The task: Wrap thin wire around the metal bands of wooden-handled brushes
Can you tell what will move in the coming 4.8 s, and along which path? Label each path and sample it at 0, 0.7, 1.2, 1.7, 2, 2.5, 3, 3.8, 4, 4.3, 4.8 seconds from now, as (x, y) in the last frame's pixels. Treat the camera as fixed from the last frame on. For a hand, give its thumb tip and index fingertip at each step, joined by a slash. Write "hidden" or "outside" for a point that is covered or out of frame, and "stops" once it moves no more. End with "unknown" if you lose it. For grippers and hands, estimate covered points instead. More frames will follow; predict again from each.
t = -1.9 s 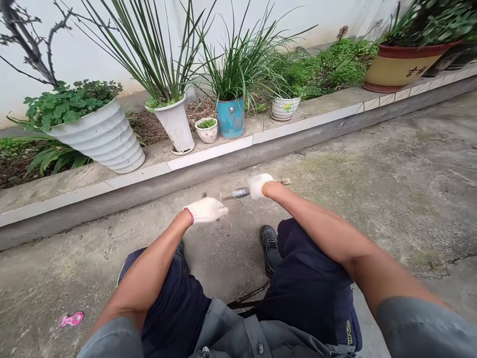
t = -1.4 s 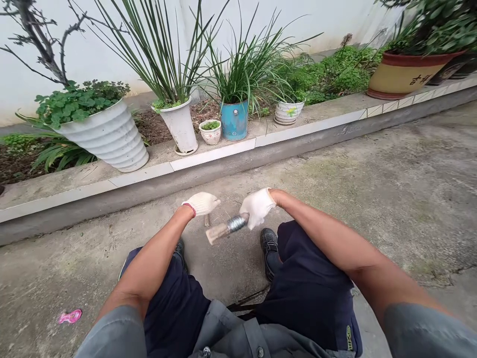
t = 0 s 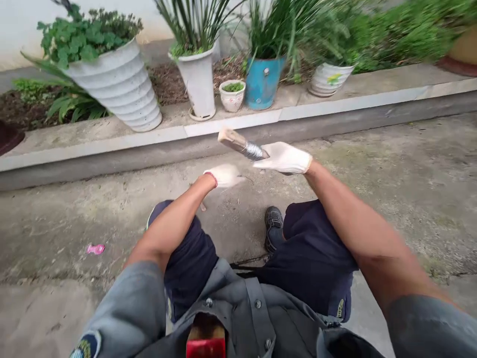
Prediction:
wooden stick with wire coil: (259, 154) hidden hidden (276, 171) (260, 152) (275, 176) (264, 183) (259, 186) (266, 177) (261, 159) (269, 173)
left hand: (247, 181)/(235, 185) (240, 181)/(231, 181) (233, 169)/(227, 173) (241, 172)/(235, 178) (246, 180)/(237, 187) (244, 173)/(234, 179) (238, 171)/(230, 178) (239, 172)/(229, 179) (243, 175)/(232, 183) (242, 176)/(234, 183) (246, 176)/(234, 181)

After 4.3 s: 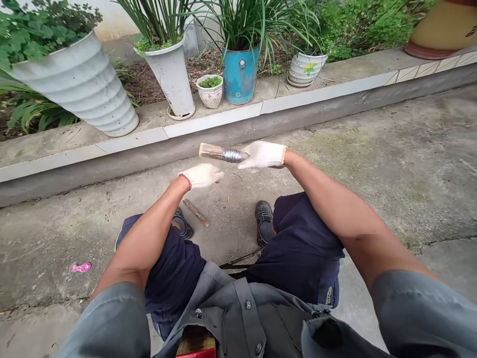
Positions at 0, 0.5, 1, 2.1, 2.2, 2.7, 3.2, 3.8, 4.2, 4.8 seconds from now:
wooden stick with wire coil: (241, 157) (252, 171) (242, 168) (246, 186) (245, 186) (243, 188) (235, 148) (252, 175) (237, 156) (240, 150)
right hand: (239, 172)/(246, 169) (250, 183)/(255, 176) (244, 183)/(250, 178) (251, 194)/(255, 187) unknown

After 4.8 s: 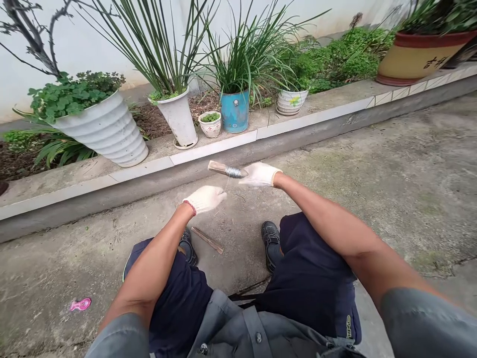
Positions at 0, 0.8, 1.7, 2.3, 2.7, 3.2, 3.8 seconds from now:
wooden stick with wire coil: (240, 174) (239, 173) (237, 176) (238, 179) (237, 184) (241, 181) hidden
left hand: (226, 194)/(219, 203) (225, 195)/(218, 204) (224, 191)/(219, 199) (231, 198)/(224, 206) (223, 191)/(219, 199) (235, 205)/(227, 213) (232, 205)/(223, 211)
right hand: (240, 186)/(245, 184) (240, 184)/(245, 183) (237, 191)/(243, 189) (240, 188)/(245, 186) (238, 202)/(244, 201) (244, 191)/(248, 188) unknown

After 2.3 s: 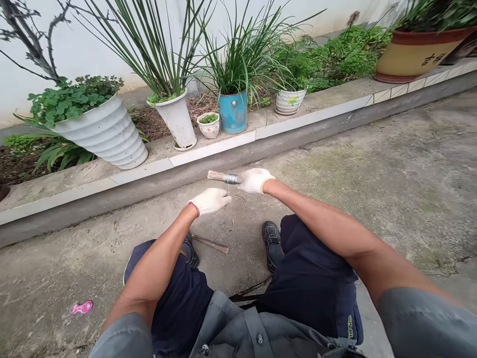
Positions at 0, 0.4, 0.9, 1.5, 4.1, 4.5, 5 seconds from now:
wooden stick with wire coil: (238, 180) (236, 185) (240, 182) hidden (250, 192) (257, 197) (238, 189)
left hand: (230, 199)/(223, 207) (222, 192)/(218, 200) (235, 206)/(227, 214) (231, 206)/(223, 212) (235, 205)/(225, 212) (233, 203)/(223, 211) (231, 202)/(225, 208)
right hand: (239, 189)/(244, 187) (237, 202)/(243, 201) (244, 191)/(248, 188) unknown

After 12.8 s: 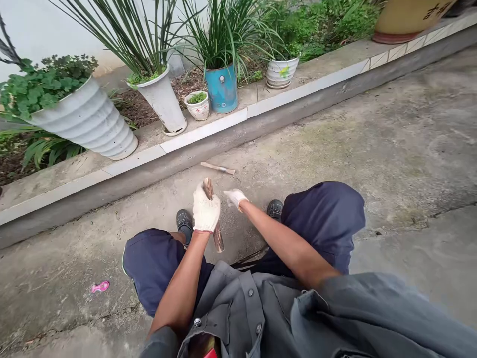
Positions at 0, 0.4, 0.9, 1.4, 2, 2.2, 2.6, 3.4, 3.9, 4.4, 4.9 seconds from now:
plain flat wooden stick: (213, 215) (225, 232) (212, 262) (228, 264) (220, 143) (229, 128) (238, 128) (243, 126) (233, 147) (243, 139) (250, 156)
left hand: (213, 196)/(205, 182) (204, 197)/(196, 188) (203, 195)/(203, 193) (189, 185)/(188, 183) (218, 161)/(215, 174) (218, 156)/(217, 166) (218, 161)/(215, 170) (217, 163)/(219, 166) (224, 167)/(222, 174) (220, 166)/(216, 175) (228, 170)/(229, 175)
right hand: (219, 185)/(223, 192) (211, 228)/(220, 230) (213, 244)/(211, 240) (213, 217)/(216, 215) (227, 166)/(233, 166) (232, 145)/(238, 144) (252, 160)/(249, 158) (249, 141)/(247, 138) (251, 180)/(251, 178) (249, 150)/(245, 148) (251, 181)/(251, 178)

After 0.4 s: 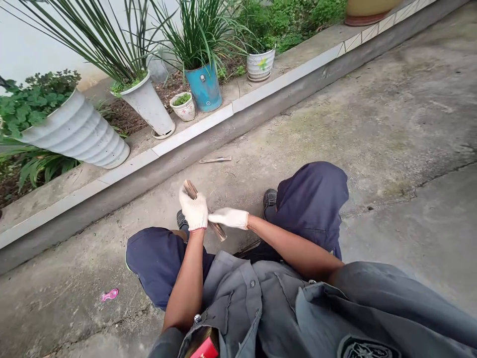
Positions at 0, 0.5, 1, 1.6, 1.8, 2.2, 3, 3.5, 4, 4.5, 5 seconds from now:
plain flat wooden stick: (205, 211) (185, 226) (180, 209) (192, 135) (205, 123) (215, 122) (221, 121) (206, 137) (222, 133) (218, 142) (242, 135)
left hand: (198, 194)/(189, 186) (195, 191)/(196, 190) (180, 182)/(180, 181) (206, 157)/(205, 170) (206, 153)/(206, 163) (207, 158)/(206, 167) (206, 160)/(209, 163) (213, 163)/(212, 170) (209, 162)/(207, 171) (216, 164)/(219, 170) (215, 167)/(218, 168)
right hand: (207, 222)/(217, 224) (210, 236)/(208, 233) (205, 209)/(209, 208) (214, 160)/(220, 160) (218, 141)/(224, 139) (240, 154)/(237, 152) (234, 136)/(232, 133) (239, 172)/(239, 170) (235, 144)/(232, 143) (238, 173)/(239, 170) (251, 155)/(248, 153)

